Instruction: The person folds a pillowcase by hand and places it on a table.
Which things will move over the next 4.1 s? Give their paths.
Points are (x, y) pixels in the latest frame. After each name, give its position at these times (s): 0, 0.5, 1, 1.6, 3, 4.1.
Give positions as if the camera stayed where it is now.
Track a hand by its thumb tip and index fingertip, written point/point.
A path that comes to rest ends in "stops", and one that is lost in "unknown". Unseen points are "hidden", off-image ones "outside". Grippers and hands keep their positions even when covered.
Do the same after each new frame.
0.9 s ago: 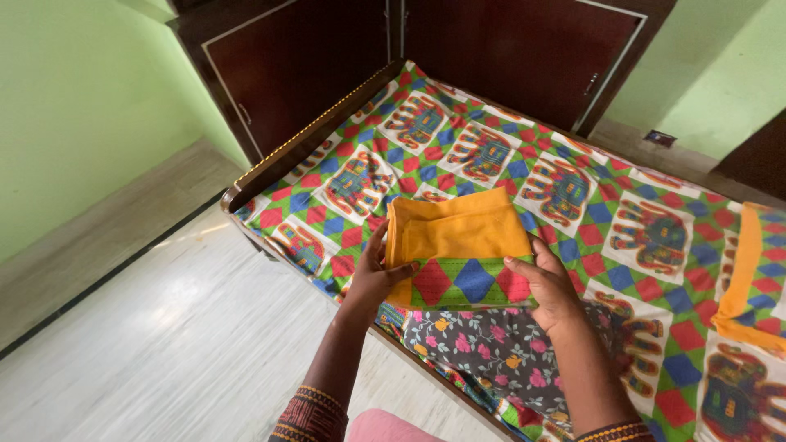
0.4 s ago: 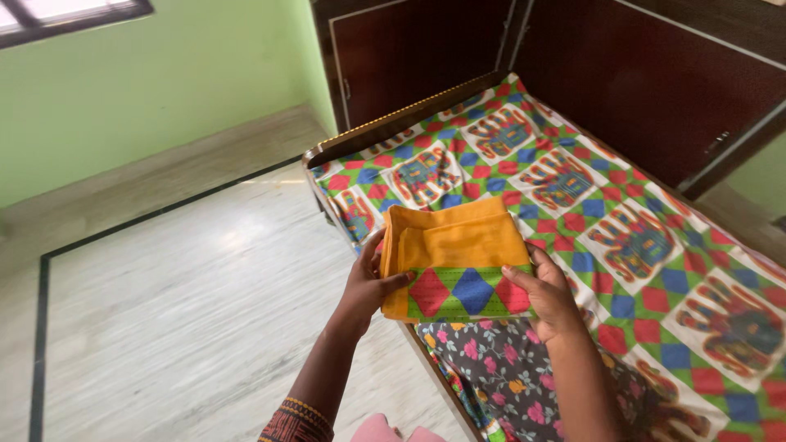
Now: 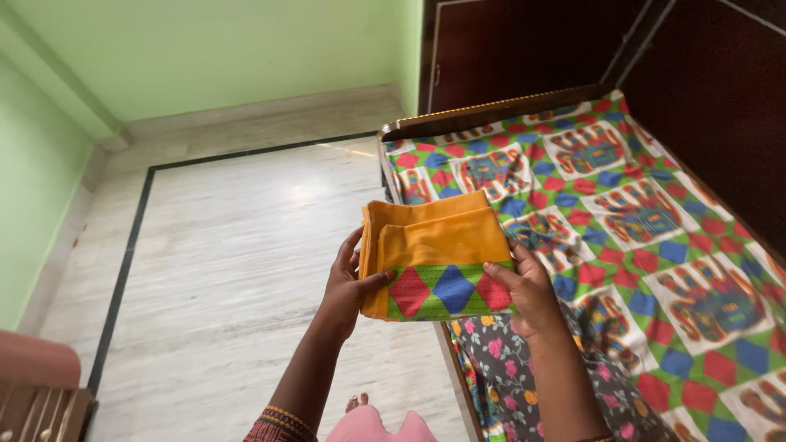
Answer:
folded yellow pillowcase with diamond border: (436, 259) (323, 282) (178, 330) outside outside outside
left hand: (391, 275)/(367, 225) (282, 314)/(247, 269) (141, 374)/(105, 325) outside outside outside
right hand: (487, 264)/(489, 238) (384, 271)/(384, 242) (252, 304)/(256, 272) (35, 395)/(47, 357) outside outside

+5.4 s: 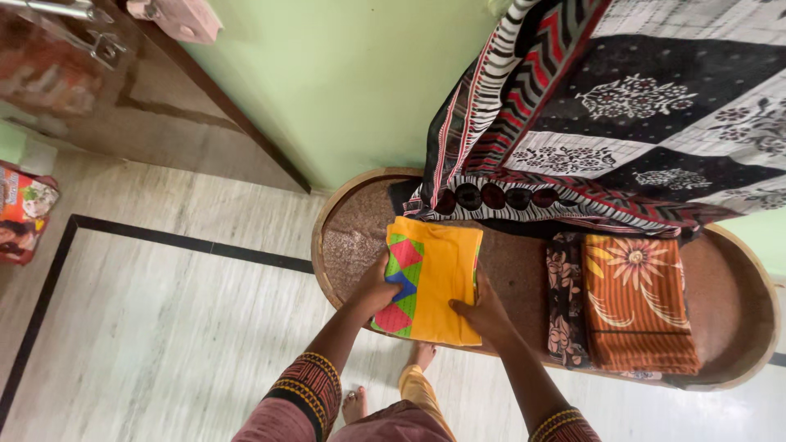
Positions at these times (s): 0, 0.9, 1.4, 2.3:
folded yellow pillowcase with diamond border: (430, 281) (417, 258) (414, 260) (397, 308)
left hand: (401, 286)/(398, 246) (383, 272)/(372, 233) (373, 289)/(360, 258) (346, 350)/(345, 322)
right hand: (451, 304)/(472, 260) (439, 285)/(461, 248) (453, 293)/(476, 257) (471, 366)/(491, 330)

